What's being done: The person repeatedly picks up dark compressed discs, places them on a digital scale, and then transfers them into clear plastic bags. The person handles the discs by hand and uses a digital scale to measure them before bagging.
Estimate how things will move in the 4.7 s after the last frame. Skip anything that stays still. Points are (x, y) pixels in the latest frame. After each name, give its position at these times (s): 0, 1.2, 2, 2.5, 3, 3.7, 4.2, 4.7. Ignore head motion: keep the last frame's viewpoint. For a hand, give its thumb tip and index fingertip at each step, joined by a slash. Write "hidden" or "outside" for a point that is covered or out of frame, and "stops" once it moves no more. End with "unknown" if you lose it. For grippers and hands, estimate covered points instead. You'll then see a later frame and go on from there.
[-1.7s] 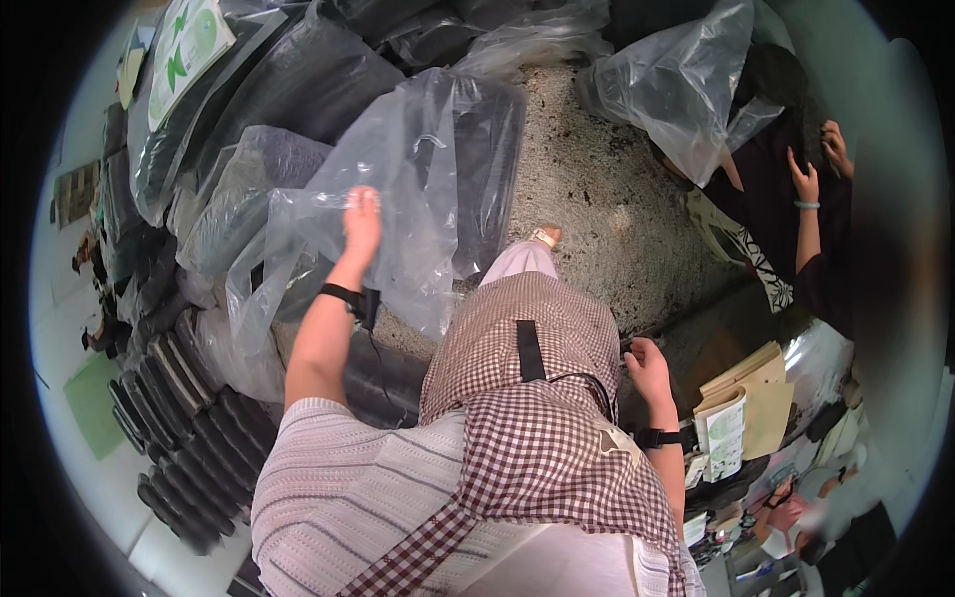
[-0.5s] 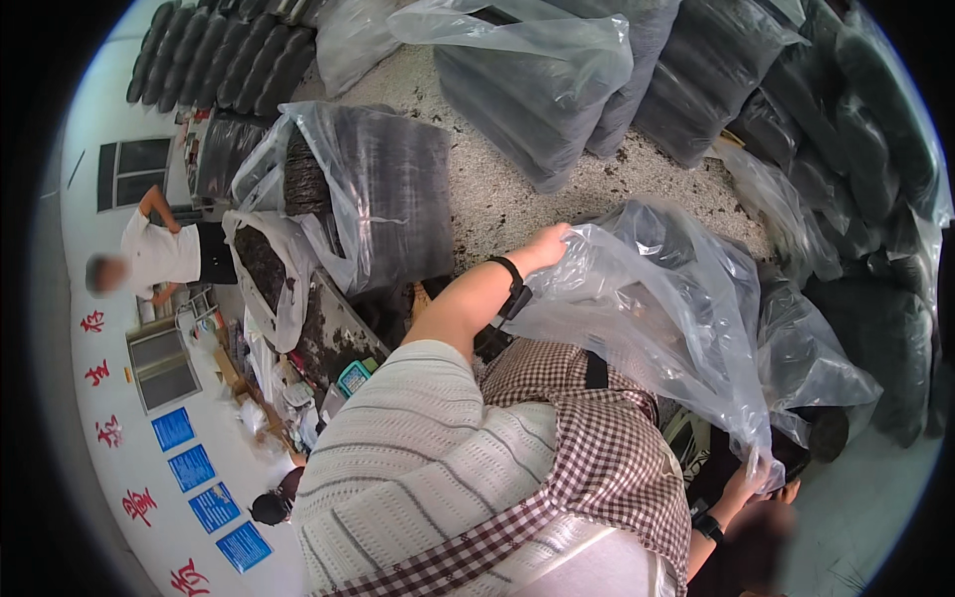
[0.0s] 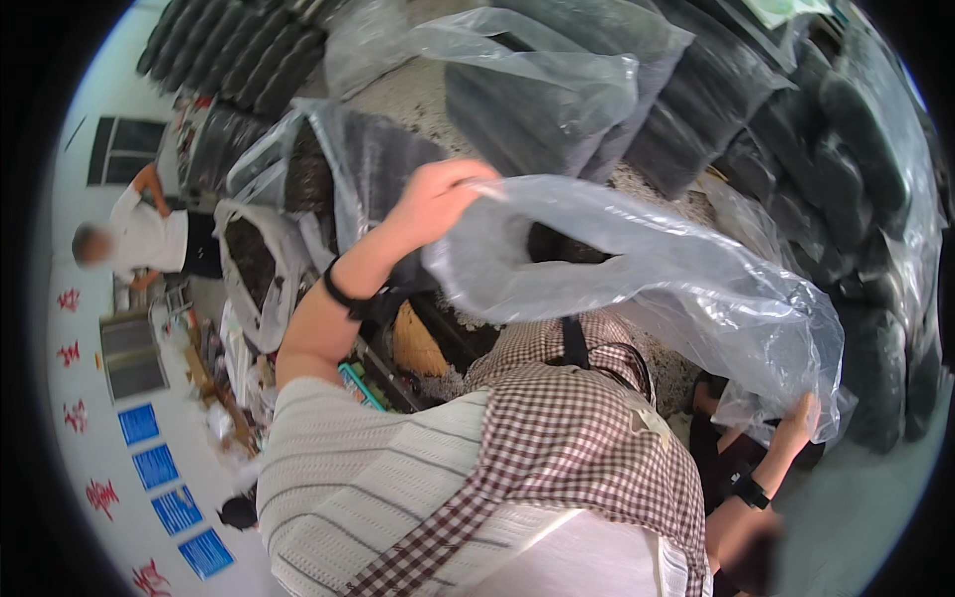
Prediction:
large clear plastic bag: (649, 269) (656, 284) (660, 299) (628, 302) (612, 312) (661, 271) (664, 244) (608, 290)
left hand: (478, 186)/(493, 186) (601, 316)/(601, 302) (657, 329)/(667, 312) (641, 295)/(638, 289) (574, 295)/(569, 280) (621, 209)/(631, 204) (665, 211)/(679, 208) (571, 308)/(566, 303)
right hand: (797, 408)/(806, 392) (716, 405)/(725, 414) (756, 440)/(768, 439) (718, 252)/(712, 243) (674, 314)/(677, 303) (687, 351)/(702, 341) (590, 307)/(585, 315) (654, 294)/(661, 300)

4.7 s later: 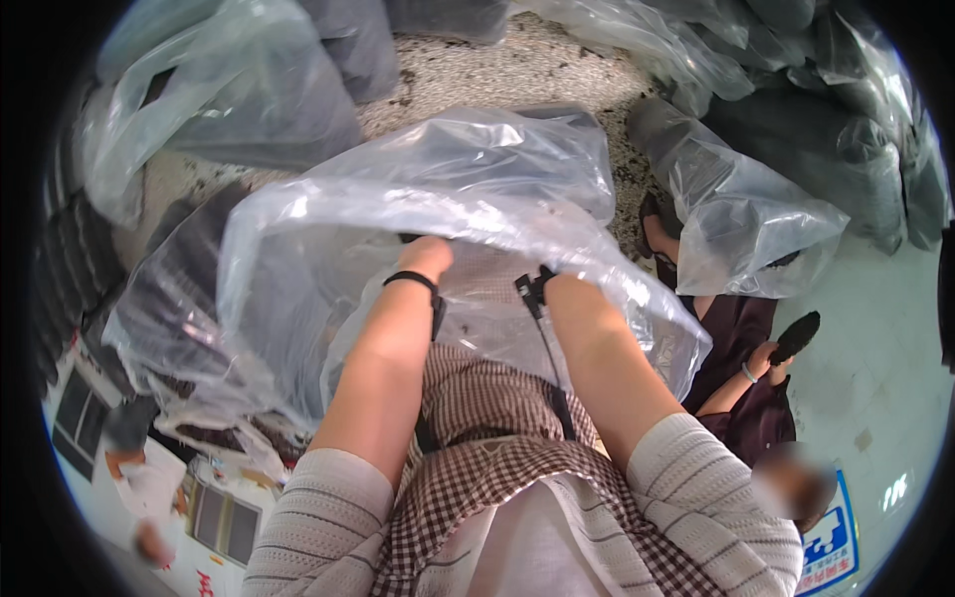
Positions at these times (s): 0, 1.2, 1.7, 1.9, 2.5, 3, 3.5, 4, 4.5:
large clear plastic bag: (470, 224) (506, 293) (500, 297) (496, 296) (469, 279) (483, 232) (512, 173) (508, 133) (532, 169)
stack of dark compressed discs: hidden (494, 180) (480, 174) (481, 178) (436, 187) (462, 179) (417, 246) (477, 209) (436, 182)
left hand: (446, 269)/(438, 262) (426, 220)/(419, 211) (407, 214)/(399, 205) (408, 212)/(400, 203) (371, 234)/(358, 220) (370, 200)/(358, 183) (297, 283)/(255, 228) (298, 288)/(238, 216) (338, 215)/(315, 194)
right hand: (527, 200)/(542, 193) (557, 189)/(569, 164) (548, 185)/(561, 157) (550, 184)/(563, 155) (527, 192)/(552, 137) (581, 190)/(598, 139) (673, 284)/(699, 202) (755, 269)/(762, 187) (599, 178)/(613, 134)

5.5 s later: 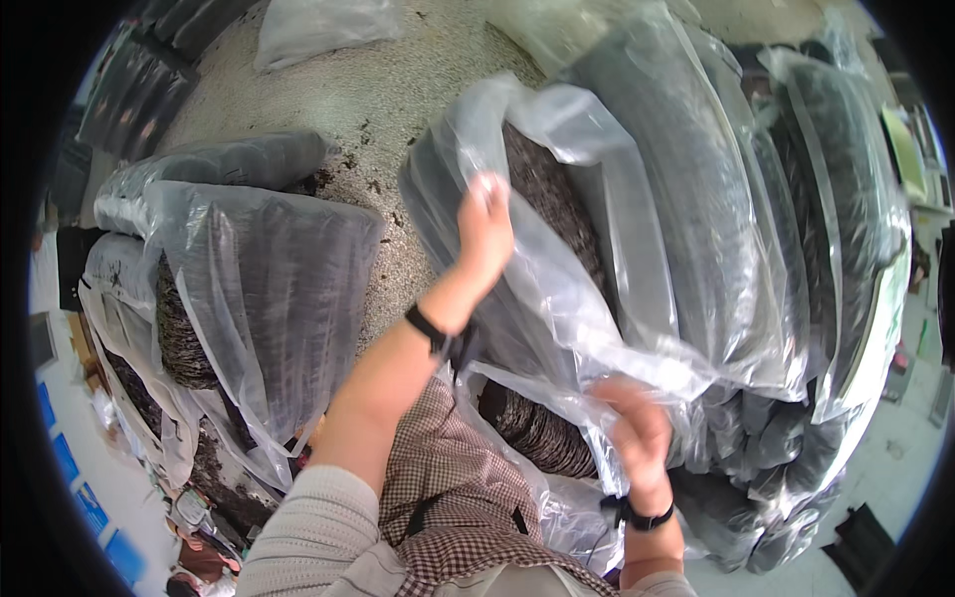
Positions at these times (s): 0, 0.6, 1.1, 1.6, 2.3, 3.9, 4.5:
large clear plastic bag: (560, 455) (560, 455) (560, 455) (573, 453) (543, 461) (498, 439) (527, 469)
clear plastic bag full of dark discs: (537, 239) (556, 291) (542, 285) (514, 261) (491, 236) stops
stack of dark compressed discs: (540, 433) (540, 433) (540, 433) (540, 433) (535, 449) (512, 432) (504, 491)
left hand: (499, 194)/(499, 191) (580, 510)/(602, 503) (555, 197)/(558, 201) (454, 125)/(440, 107) (516, 486)/(526, 481) (479, 403)/(474, 393) (480, 451)/(482, 437)
right hand: (593, 441)/(608, 394) (641, 284)/(696, 230) (683, 391)/(703, 365) (541, 504)/(550, 488) (619, 454)/(642, 454) (583, 485)/(586, 475) (600, 549)/(599, 532)

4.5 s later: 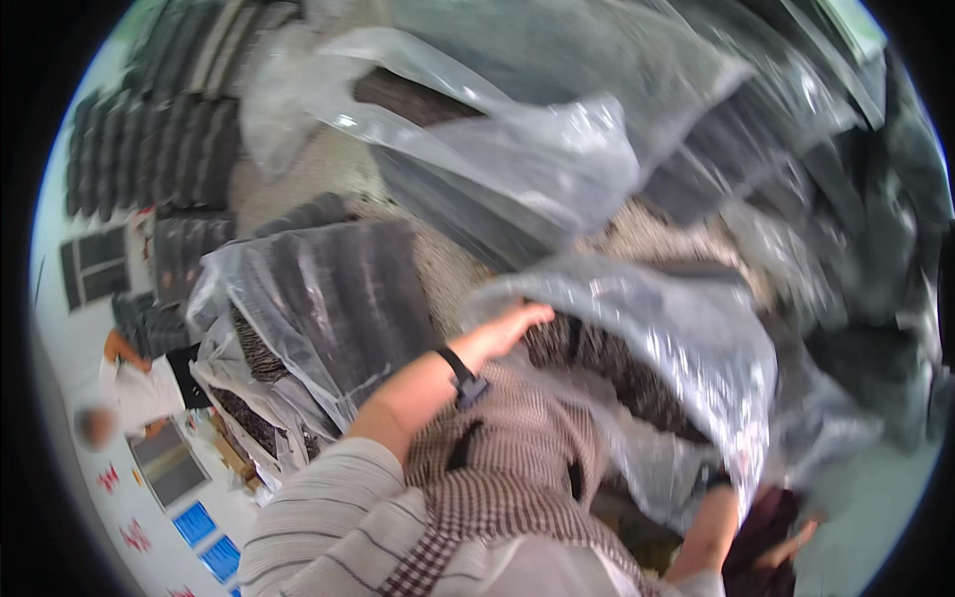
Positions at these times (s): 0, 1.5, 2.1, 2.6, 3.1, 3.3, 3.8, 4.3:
large clear plastic bag: (649, 358) (702, 223) stops
stack of dark compressed discs: (619, 370) (650, 399) (635, 433) (590, 505) (589, 522) (649, 562) (625, 561) (639, 572)
left hand: (548, 305)/(554, 303) (655, 208)/(648, 218) (681, 271)/(668, 287) (655, 427)/(634, 438) (631, 452)/(626, 445) (690, 539)/(685, 545) (675, 578)/(691, 583) (721, 553)/(698, 542)
right hand: (755, 396)/(749, 382) (637, 523)/(638, 485) (606, 567)/(619, 541) outside (646, 583)/outside (646, 578)/outside outside/(561, 581) (583, 575)/(602, 564)

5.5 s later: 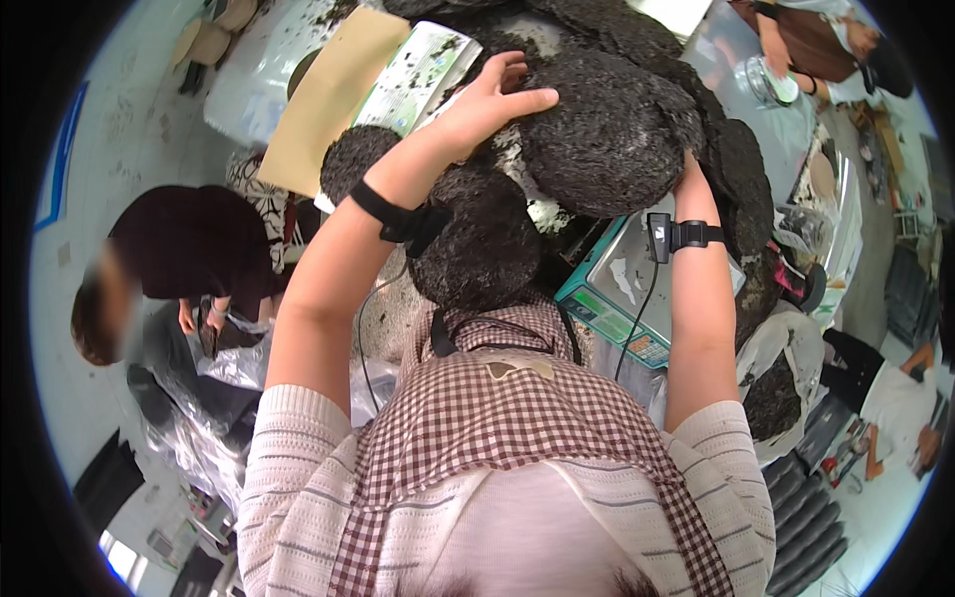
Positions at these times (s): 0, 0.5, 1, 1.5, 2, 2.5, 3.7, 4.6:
large clear plastic bag: (367, 424) (367, 424) (367, 424) (393, 402) (383, 394) (386, 375) (385, 377) (397, 373)
stack of dark compressed discs: (604, 134) (593, 121) (642, 88) hidden hidden hidden hidden hidden
left hand: (540, 94)/(515, 59) (399, 229)/(403, 223) (486, 190)/(494, 187) (498, 444)/(505, 442) (490, 412)/(512, 417) (534, 422)/(533, 430) (494, 498)/(480, 507) (516, 409)/(530, 412)
right hand: (663, 97)/(635, 99) (700, 133)/(681, 127) (571, 216)/(568, 158) (557, 70)/(549, 26) (477, 397)/(458, 411) (441, 384)/(437, 391) (409, 418)/(392, 439) (333, 350)/(332, 372)

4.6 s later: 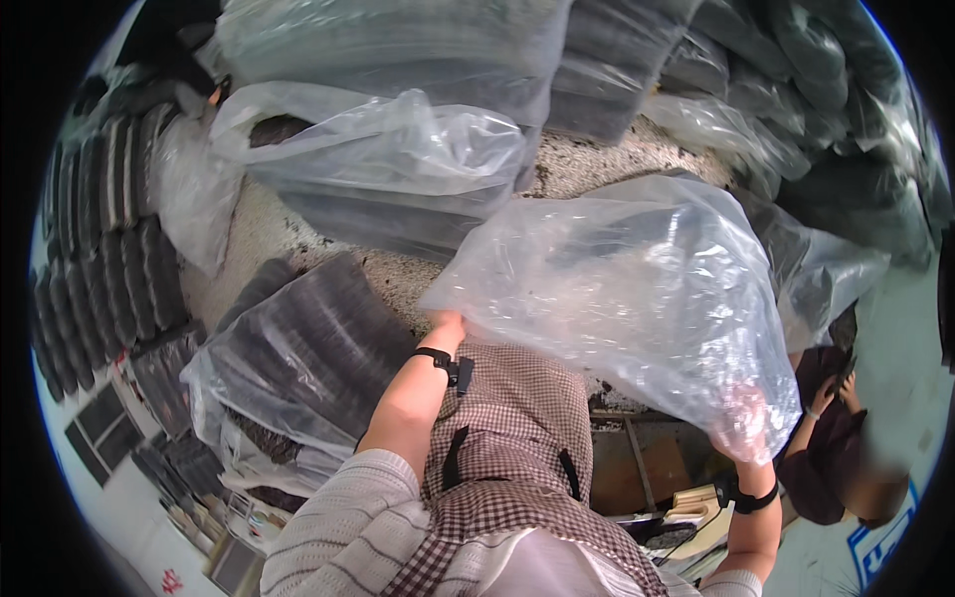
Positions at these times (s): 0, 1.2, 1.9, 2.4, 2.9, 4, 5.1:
large clear plastic bag: (627, 291) (676, 289) (750, 300) (792, 386) (721, 299) (684, 275) (868, 192)
clear plastic bag full of dark discs: (380, 164) (380, 164) (380, 164) (380, 164) (380, 164) (393, 171) (488, 300)
left hand: (458, 287)/(437, 282) (528, 220)/(510, 147) (639, 215)/(638, 207) (652, 358)/(650, 349) (569, 328)/(556, 228) (414, 130)/(410, 120) (537, 326)/(542, 316)

